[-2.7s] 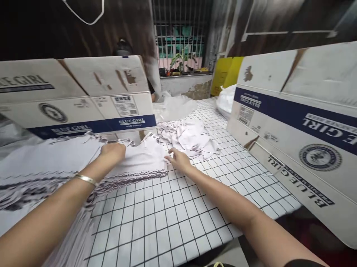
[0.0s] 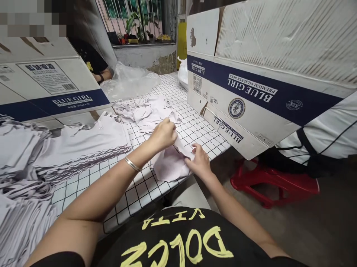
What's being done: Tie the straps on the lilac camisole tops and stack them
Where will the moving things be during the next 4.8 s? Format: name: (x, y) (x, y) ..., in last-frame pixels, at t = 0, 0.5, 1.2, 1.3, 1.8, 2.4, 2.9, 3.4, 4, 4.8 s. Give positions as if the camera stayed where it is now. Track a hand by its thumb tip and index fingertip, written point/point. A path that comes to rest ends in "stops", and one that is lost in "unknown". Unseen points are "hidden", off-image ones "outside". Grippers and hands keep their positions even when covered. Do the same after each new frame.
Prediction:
lilac camisole top: (171, 161) (163, 112) (173, 155) (173, 155) (170, 167) (171, 168) (156, 170) (162, 172) (168, 171) (168, 172)
left hand: (172, 132)/(174, 133) (126, 85)/(124, 90) (145, 177)/(147, 179) (145, 178)/(146, 181) (152, 174)/(152, 172) unknown
right hand: (190, 157)/(194, 146) (199, 100)/(200, 96) (206, 155)/(203, 151) (207, 156)/(203, 153) (180, 148)/(180, 146) (136, 123)/(137, 126) (152, 170)/(146, 167) (154, 180)/(159, 182) (163, 152)/(164, 151) (155, 163)/(157, 164)

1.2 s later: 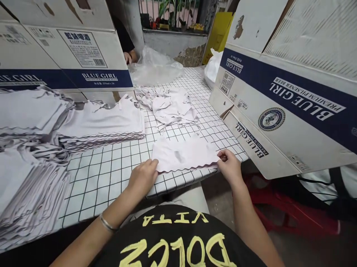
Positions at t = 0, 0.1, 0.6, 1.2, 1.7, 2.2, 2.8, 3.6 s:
lilac camisole top: (185, 154) (186, 153) (182, 166) (180, 166) (169, 166) (175, 169) stops
left hand: (154, 169)/(155, 171) (154, 169)/(154, 173) (163, 169)/(162, 165) unknown
right hand: (220, 162)/(218, 158) (221, 164)/(218, 159) (197, 149)/(196, 146) (154, 113)/(155, 116) (167, 166)/(161, 161) (165, 176)/(168, 178) (178, 149)/(178, 148) (167, 158)/(168, 158)

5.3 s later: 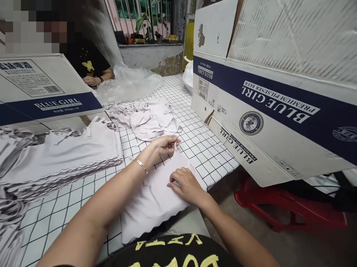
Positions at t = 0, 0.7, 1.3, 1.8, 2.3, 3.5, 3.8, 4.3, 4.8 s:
right hand: (169, 185)/(172, 183) (184, 160)/(180, 157) (177, 158)/(179, 159) (177, 162)/(177, 154) (176, 152)/(179, 154) (174, 164)/(177, 161) (170, 170)/(175, 169) (168, 174)/(173, 173) (170, 174)/(174, 174)

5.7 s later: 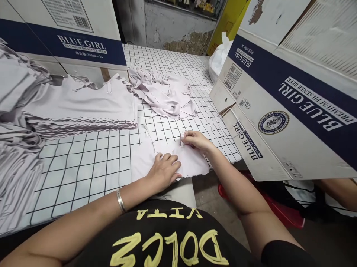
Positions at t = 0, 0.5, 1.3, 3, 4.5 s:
lilac camisole top: (170, 159) (171, 161) (178, 147) (86, 103) (86, 103)
lilac camisole top: hidden hidden hidden (163, 95) (205, 143)
left hand: (182, 172)/(182, 164) (138, 172)/(131, 179) (100, 146)/(105, 128) unknown
right hand: (181, 139)/(184, 138) (202, 157)/(211, 159) unknown

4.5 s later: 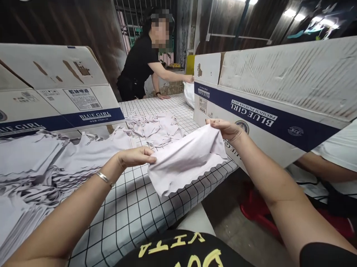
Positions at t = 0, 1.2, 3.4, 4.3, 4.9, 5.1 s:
lilac camisole top: (189, 159) (178, 165) (176, 176) (177, 182) stops
left hand: (158, 162)/(155, 167) (147, 174)/(150, 173) (153, 155)/(152, 160) (161, 180)/(163, 182) (158, 160)/(163, 161) (160, 159)/(165, 160)
right hand: (209, 126)/(209, 127) (206, 154)/(208, 156) (167, 143)/(169, 145) unknown

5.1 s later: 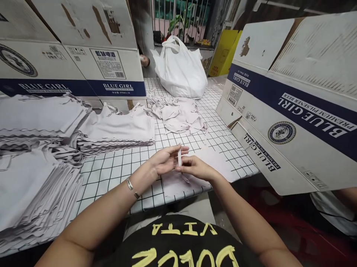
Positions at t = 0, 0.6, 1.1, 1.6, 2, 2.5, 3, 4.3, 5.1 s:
lilac camisole top: (196, 174) (194, 171) (192, 173) (193, 169) (193, 169) (193, 169) (193, 169) (193, 169) (198, 161)
left hand: (181, 145)/(186, 148) (179, 138)/(179, 144) (174, 164)/(172, 162) (177, 164)/(175, 163) (184, 162)/(182, 163) (181, 161)/(180, 164) (181, 161)/(180, 164) (180, 196)/(183, 180) (209, 131)/(209, 129)
right hand: (178, 169)/(179, 171) (186, 165)/(188, 163) (190, 141)/(191, 139) (182, 152)/(183, 149) (182, 154)/(184, 151) (181, 158)/(184, 155) (182, 158)/(185, 156) (187, 133)/(194, 137) unknown

